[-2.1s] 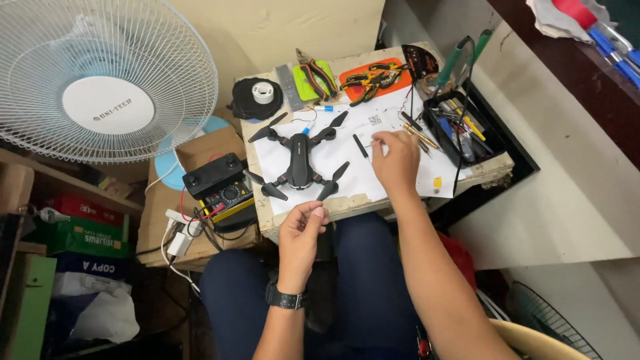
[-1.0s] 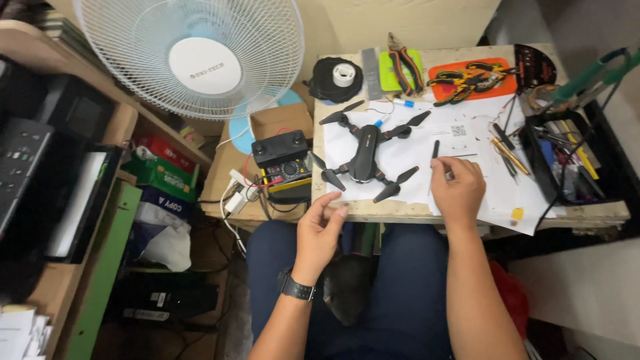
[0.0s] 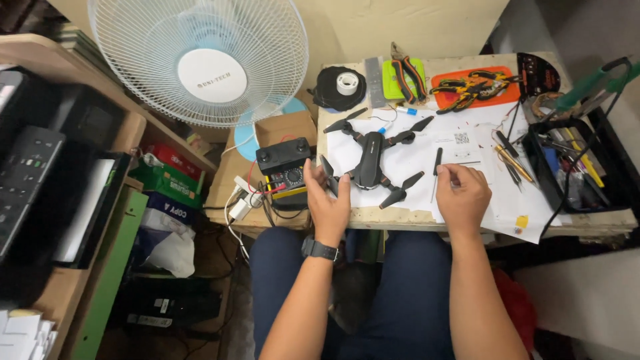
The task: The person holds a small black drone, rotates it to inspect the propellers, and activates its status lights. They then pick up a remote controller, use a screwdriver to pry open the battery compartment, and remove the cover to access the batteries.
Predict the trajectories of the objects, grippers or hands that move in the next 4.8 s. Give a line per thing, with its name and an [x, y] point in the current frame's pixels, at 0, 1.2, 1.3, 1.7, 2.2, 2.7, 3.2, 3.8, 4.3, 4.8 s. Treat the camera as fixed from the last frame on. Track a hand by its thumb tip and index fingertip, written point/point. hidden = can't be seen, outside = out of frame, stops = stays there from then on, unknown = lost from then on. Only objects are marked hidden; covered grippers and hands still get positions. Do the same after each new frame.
black folding drone: [371, 160] [371, 159] [370, 155] [380, 155] [345, 185] [335, 177] [338, 181] [348, 181] [350, 184] [345, 199]
left hand: [347, 178]/[306, 161] [337, 183]/[330, 163] [320, 180]/[325, 157] [316, 207]/[301, 189] [332, 218]/[322, 200] [324, 206]/[320, 205] [327, 207]/[322, 201] [333, 215]/[322, 201] [329, 213]/[317, 198] [325, 222]/[309, 200]
right hand: [442, 169]/[443, 169] [405, 196]/[406, 166] [406, 190]/[414, 159] [442, 180]/[449, 154] [421, 180]/[414, 165] [414, 189]/[408, 185] [386, 202]/[380, 199] [364, 217]/[354, 196] [359, 217]/[350, 199] [381, 208]/[390, 175]

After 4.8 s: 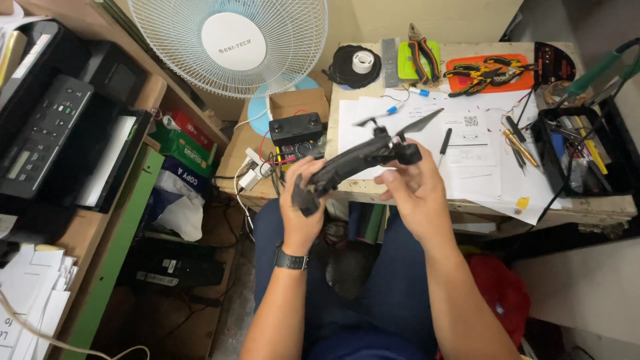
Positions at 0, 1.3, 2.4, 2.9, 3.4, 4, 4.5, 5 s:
black folding drone: [355, 163] [384, 179] [386, 169] [381, 168] [373, 170] [371, 174] stops
left hand: [334, 184]/[320, 161] [361, 163]/[370, 165] [367, 181]/[369, 166] [370, 197]/[381, 162] [346, 197]/[371, 167] [341, 198]/[367, 169] stops
right hand: [388, 172]/[400, 142] [401, 173]/[370, 170] [406, 165]/[374, 160] [376, 180]/[385, 153] [362, 187]/[393, 153] [361, 189]/[383, 156] [368, 190]/[387, 159] [371, 190]/[385, 159]

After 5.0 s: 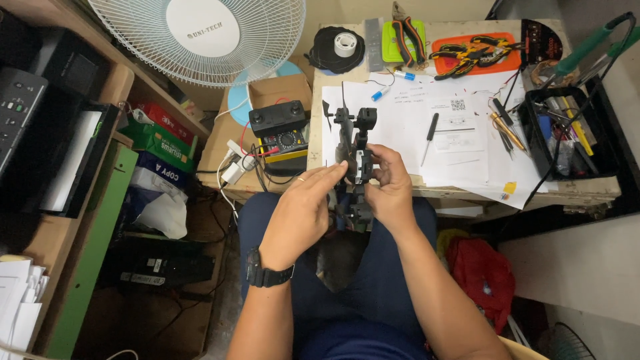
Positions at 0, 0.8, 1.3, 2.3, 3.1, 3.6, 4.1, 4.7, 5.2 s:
black folding drone: [352, 165] [349, 162] [350, 163] [362, 153] [368, 146] [361, 146] [361, 144] [368, 144] [369, 144]
left hand: [319, 193]/[349, 164] [324, 195]/[348, 165] [325, 193]/[350, 166] [318, 193]/[345, 164] [370, 226]/[378, 213] [375, 229]/[380, 216] [375, 228]/[384, 212] stops
right hand: [357, 180]/[370, 147] [355, 177]/[377, 148] [365, 166]/[375, 148] [354, 165]/[384, 148] [368, 161]/[392, 130] [366, 161]/[380, 148] [371, 157]/[375, 154] [381, 150]/[382, 156] [382, 149]/[382, 155]

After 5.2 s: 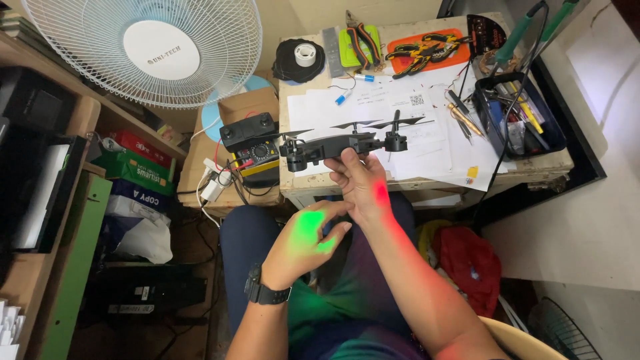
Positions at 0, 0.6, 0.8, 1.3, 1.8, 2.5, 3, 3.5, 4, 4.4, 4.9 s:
left hand: [348, 223]/[354, 206] [347, 221]/[354, 202] [347, 224]/[354, 206] [347, 223]/[354, 207] [340, 195]/[323, 159] [332, 201]/[323, 169] [334, 194]/[329, 171] [333, 197]/[326, 171] [334, 199]/[326, 173] [320, 186]/[296, 175] [320, 167]/[300, 145]
right hand: [347, 150]/[350, 156] [349, 151]/[351, 150] [348, 153]/[353, 150] [351, 145]/[348, 150] [350, 150]/[348, 147] [339, 157]/[338, 148] [343, 157]/[342, 150] [343, 158]/[343, 153] [342, 157]/[344, 156] [345, 156]/[350, 151] [340, 147]/[348, 146]

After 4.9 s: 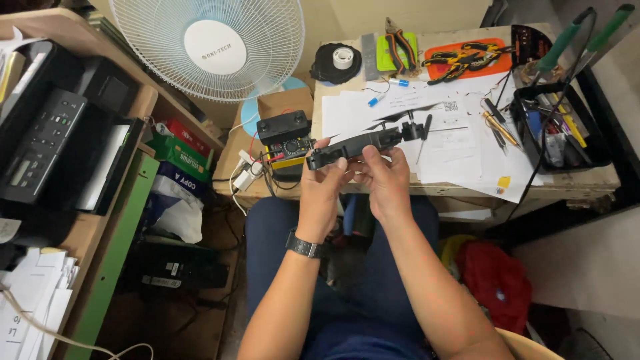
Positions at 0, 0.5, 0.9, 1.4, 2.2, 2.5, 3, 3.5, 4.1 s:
black folding drone: [358, 146] [348, 140] [345, 140] [344, 142] [360, 144] [359, 145] [372, 163] [372, 156] [361, 156]
left hand: [345, 161]/[328, 140] [328, 150]/[319, 138] [323, 150]/[305, 151] [322, 152]/[308, 149] [346, 178]/[326, 156] [342, 174]/[328, 156] [356, 194]/[354, 176] [305, 185]/[325, 170] [338, 175]/[366, 151]
right hand: [366, 145]/[374, 146] [364, 158]/[387, 122] [366, 161]/[384, 122] [363, 161]/[381, 122] [370, 155]/[365, 142] [366, 153]/[364, 137] [377, 151]/[364, 155] [366, 162]/[381, 146] [344, 161]/[359, 140]

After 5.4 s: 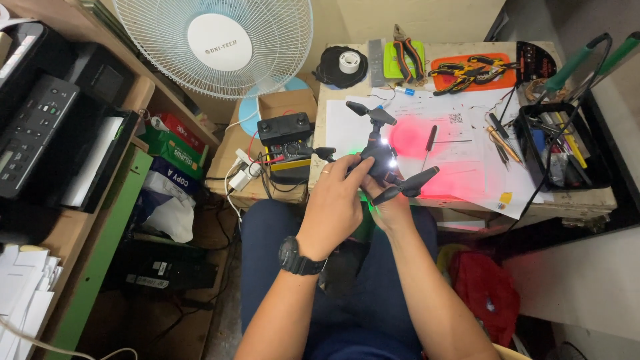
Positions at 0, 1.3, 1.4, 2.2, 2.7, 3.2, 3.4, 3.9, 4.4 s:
black folding drone: [370, 164] [373, 160] [372, 159] [387, 132] [439, 134] [433, 134] stops
small black-handled screwdriver: [428, 148] [428, 148] [428, 148] [449, 136] [412, 139] [367, 144] [354, 142] [355, 141] [344, 140]
black remote controller: [284, 128] [284, 128] [284, 128] [284, 128] [284, 128] [284, 128] [285, 127] [288, 119] [217, 154]
left hand: [349, 187]/[370, 160] [356, 193]/[365, 150] [360, 187]/[363, 139] [376, 133]/[385, 126] [432, 132]/[437, 130] [285, 152]/[284, 139] [270, 150]/[260, 127] [284, 138]/[270, 112] [221, 169]/[199, 154]
right hand: [359, 172]/[363, 155] [361, 169]/[373, 150] [356, 169]/[368, 151] [450, 143]/[455, 131] [456, 144]/[458, 128] [375, 151]/[360, 133] [369, 146]/[357, 135] [365, 143]/[363, 136] [340, 147]/[345, 131]

